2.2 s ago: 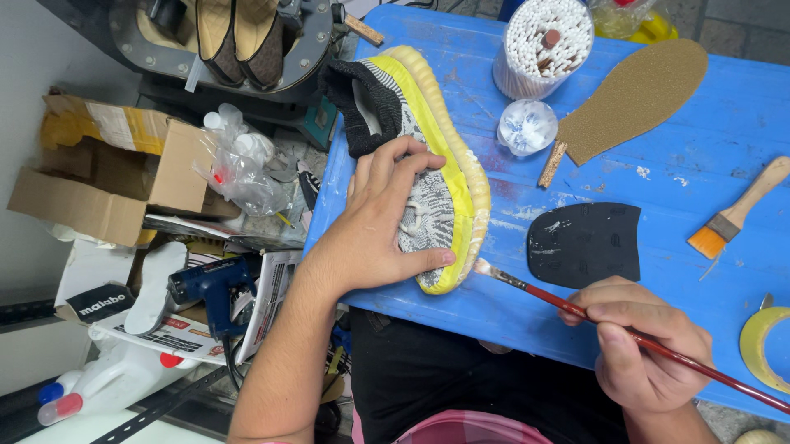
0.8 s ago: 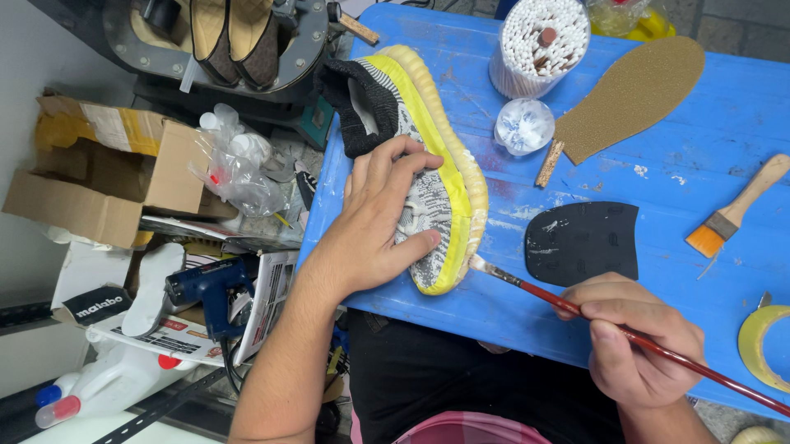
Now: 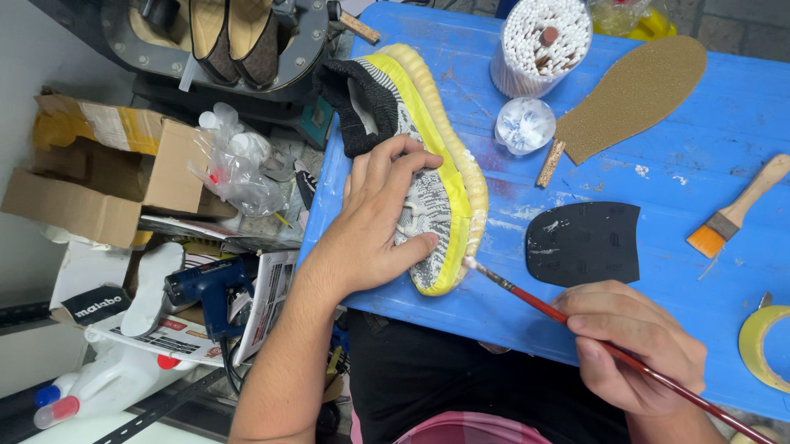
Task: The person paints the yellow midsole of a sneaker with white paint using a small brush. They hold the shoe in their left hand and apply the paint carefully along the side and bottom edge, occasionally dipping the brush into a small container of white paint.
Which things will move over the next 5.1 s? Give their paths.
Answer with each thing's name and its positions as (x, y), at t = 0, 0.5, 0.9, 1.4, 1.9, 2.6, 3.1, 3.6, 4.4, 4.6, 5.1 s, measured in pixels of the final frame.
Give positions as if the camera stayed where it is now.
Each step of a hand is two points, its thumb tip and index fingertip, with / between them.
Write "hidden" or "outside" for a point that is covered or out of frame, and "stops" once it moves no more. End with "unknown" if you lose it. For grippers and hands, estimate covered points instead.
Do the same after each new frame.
knit sneaker with yellow tape: (427, 175) (395, 169) (402, 173) (387, 175) (406, 188) (397, 184) (387, 184) (394, 186) (409, 189) stops
thin red-handled paintbrush: (620, 354) (651, 279) (677, 225) (634, 152) (649, 157) (583, 275) (606, 256) (606, 248) (582, 274) (574, 284) (587, 295)
left hand: (429, 249)/(434, 164) (406, 172)/(375, 149) (403, 163)/(356, 141) (377, 136)/(347, 135) (418, 162)/(392, 143) (395, 140)/(366, 139) (385, 157)/(396, 157) (408, 252)/(374, 204) (405, 249)/(391, 207) stops
right hand: (574, 325)/(583, 311) (671, 282)/(663, 274) (709, 227)/(693, 230) (605, 139)/(604, 145) (630, 141)/(617, 146) (579, 277)/(556, 262) (625, 255)/(594, 253) (619, 243)/(590, 246) (572, 271)/(551, 261) (554, 279)/(538, 268) (558, 283)/(547, 272)

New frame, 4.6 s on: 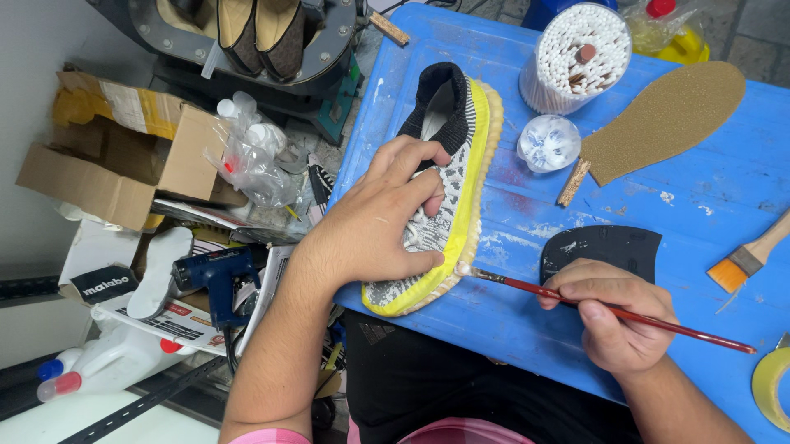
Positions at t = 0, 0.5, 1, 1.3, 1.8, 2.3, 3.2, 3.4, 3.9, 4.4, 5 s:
thin red-handled paintbrush: (604, 310) (618, 323) (604, 347) (585, 349) (591, 338) (606, 310) (606, 301) (625, 298) (605, 290) (602, 295) (664, 268)
left hand: (430, 260)/(420, 216) (429, 262)/(416, 214) (429, 262)/(415, 211) (427, 263)/(414, 211) (427, 262)/(416, 210) (427, 263)/(416, 209) (427, 263)/(417, 210) (427, 264)/(418, 209) (427, 264)/(416, 208) (428, 265)/(416, 209) (448, 203)/(420, 126)
right hand: (583, 303)/(566, 289) (589, 307)/(577, 295) (580, 339)/(568, 317) (555, 336)/(552, 319) (568, 326)/(563, 310) (586, 297)/(576, 286) (588, 288)/(578, 280) (599, 281)/(589, 276) (586, 287)/(575, 271) (581, 288)/(575, 276) (666, 265)/(652, 256)

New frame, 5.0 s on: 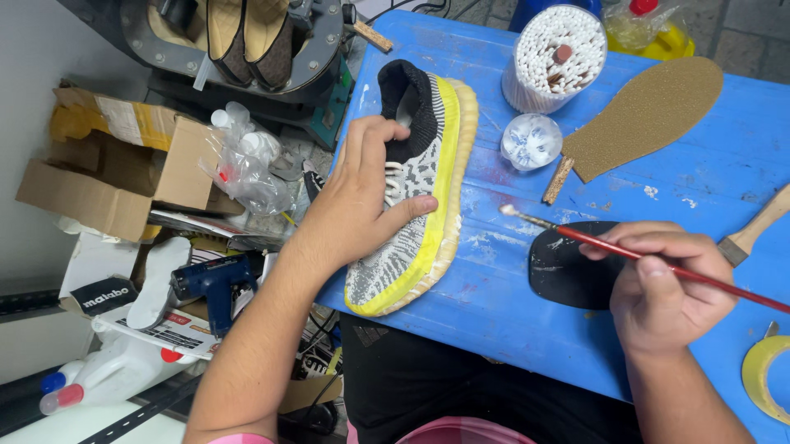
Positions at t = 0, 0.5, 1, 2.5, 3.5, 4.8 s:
knit sneaker with yellow tape: (413, 194) (389, 206) (381, 195) (402, 187) stops
thin red-handled paintbrush: (647, 260) (650, 205) (606, 147) (515, 325) (491, 336) (509, 338)
left hand: (433, 203)/(401, 128) (407, 202)/(430, 139) (399, 184)/(409, 137) (410, 176)/(410, 137) stops
right hand: (648, 256)/(635, 249) (638, 194)/(630, 194) (587, 141)/(597, 149) (482, 309)/(481, 293) (456, 311)/(453, 296) (475, 313)/(477, 299)

